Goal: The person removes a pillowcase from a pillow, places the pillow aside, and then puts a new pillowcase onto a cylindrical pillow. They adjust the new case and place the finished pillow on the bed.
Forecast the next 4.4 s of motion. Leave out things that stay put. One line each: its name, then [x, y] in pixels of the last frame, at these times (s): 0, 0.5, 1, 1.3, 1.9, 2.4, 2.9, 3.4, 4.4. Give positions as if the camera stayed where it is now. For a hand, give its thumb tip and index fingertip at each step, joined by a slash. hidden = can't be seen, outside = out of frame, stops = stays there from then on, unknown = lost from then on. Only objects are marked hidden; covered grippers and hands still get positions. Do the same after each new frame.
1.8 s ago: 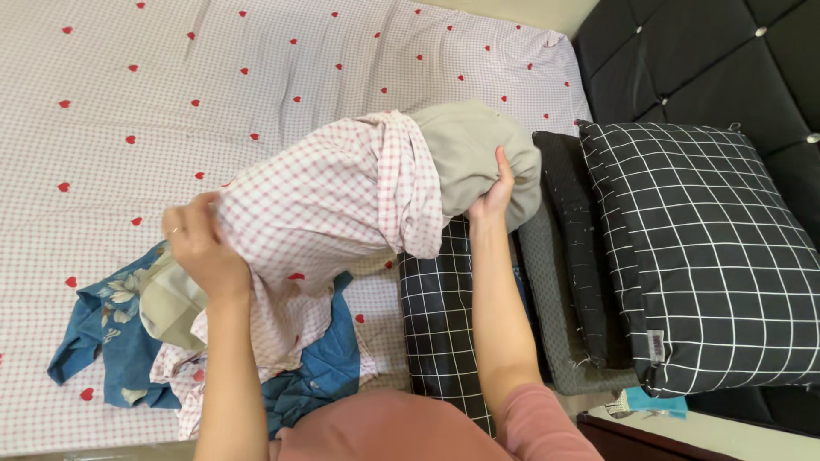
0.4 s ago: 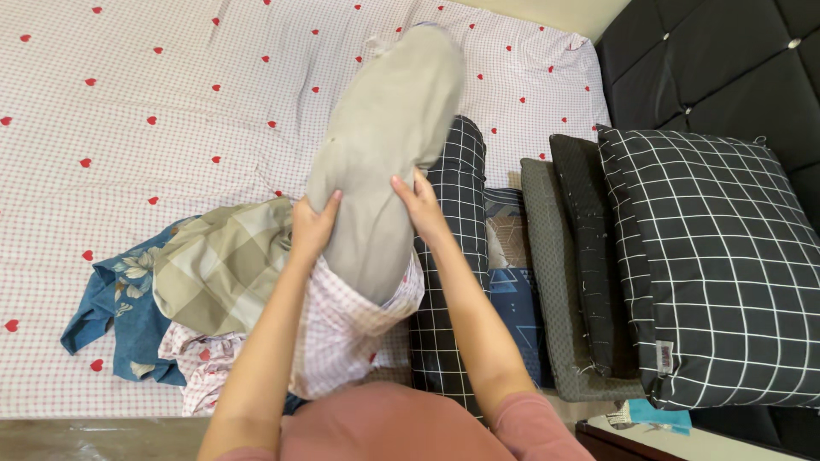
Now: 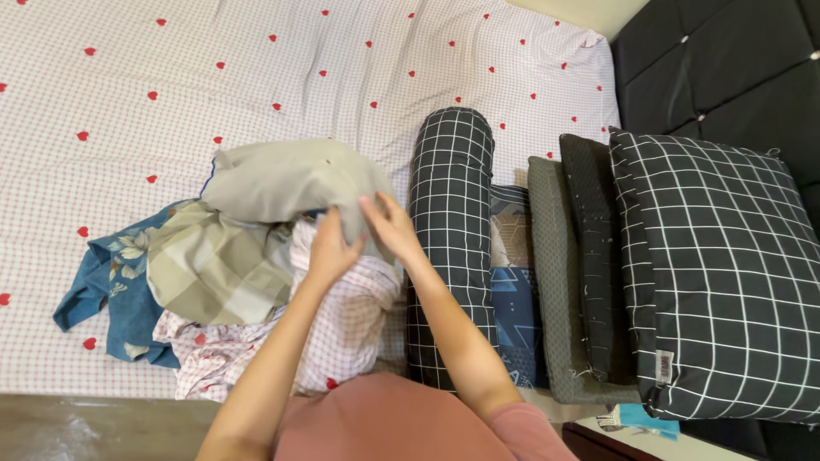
gray bolster pillow: [336, 186] [347, 191] [416, 179] [423, 175] [365, 221] [358, 206] [365, 209] [373, 197] [346, 221]
pink checked pillowcase with hearts: [348, 314] [346, 325] [355, 337] [357, 341] [352, 328] [325, 320] [328, 313] [336, 313] [363, 321]
left hand: [365, 235]/[337, 202] [357, 280]/[334, 237] [339, 290]/[335, 294] [326, 226]/[325, 208] [321, 222]/[314, 240] [342, 218]/[336, 211] [342, 283]/[331, 257] [352, 270]/[337, 256] [336, 273]/[332, 264]
right hand: [360, 206]/[376, 192] [368, 206]/[374, 196] [460, 182]/[443, 166] [470, 197]/[453, 168] [367, 244]/[408, 219] [363, 258]/[354, 218] [350, 256]/[340, 249] [375, 228]/[368, 220] [361, 240]/[374, 213]

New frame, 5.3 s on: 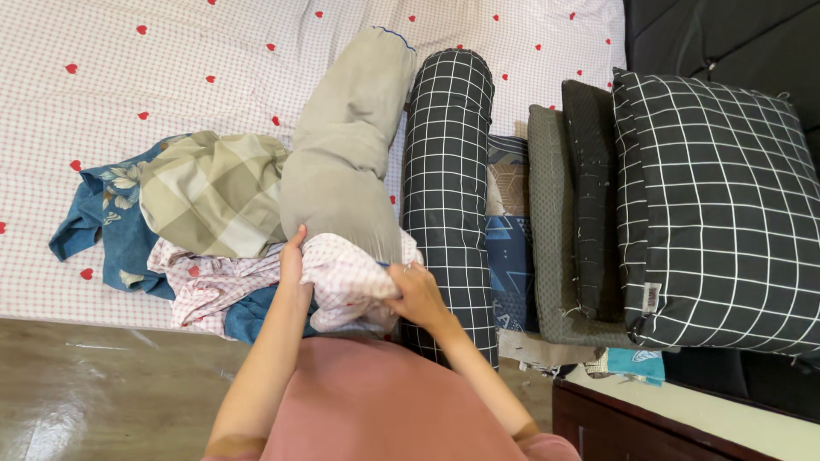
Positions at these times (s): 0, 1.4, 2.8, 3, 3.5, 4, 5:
gray bolster pillow: [340, 166] [322, 169] [208, 84] [208, 84] [208, 84] [323, 113] [521, 179]
pink checked pillowcase with hearts: [352, 282] [232, 257] [242, 179] [185, 144] [219, 180] stops
left hand: [304, 225]/[315, 226] [151, 230]/[170, 200] outside outside [172, 198]/[138, 183] [301, 239]/[306, 255] [371, 128]/[396, 123]
right hand: [379, 300]/[390, 279] [329, 247]/[319, 229] [476, 183]/[463, 172] [379, 162]/[382, 141] [316, 242]/[328, 224] [382, 243]/[383, 245] [534, 321]/[534, 322]

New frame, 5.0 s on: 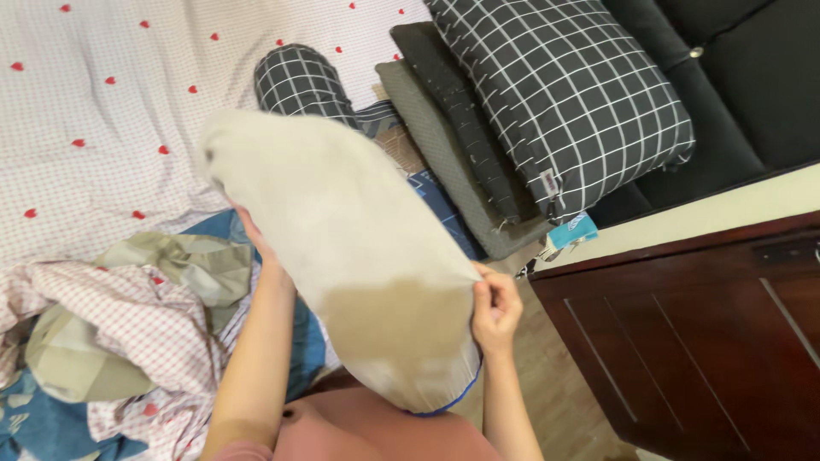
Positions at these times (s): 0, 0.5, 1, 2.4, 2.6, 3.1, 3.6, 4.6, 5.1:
gray bolster pillow: [346, 243] [480, 150] [443, 157] [510, 163] stops
black grid-pattern rectangular pillow: [564, 90] [564, 90] [564, 90] [564, 90] [564, 90] [518, 104] [487, 148] [500, 235] [670, 360]
left hand: [241, 198]/[264, 176] [363, 171]/[374, 168] [333, 268]/[336, 266] [379, 276]/[381, 268] [409, 262]/[412, 252] [437, 230]/[444, 227] [367, 153]/[388, 158] [404, 217]/[397, 201] [545, 302]/[543, 290]
right hand: [478, 282]/[479, 282] [498, 257]/[507, 243] [428, 284]/[436, 252] [442, 295]/[449, 271] [454, 284]/[464, 264] [519, 198]/[541, 202] [513, 312]/[530, 301] [589, 390]/[615, 381] outside

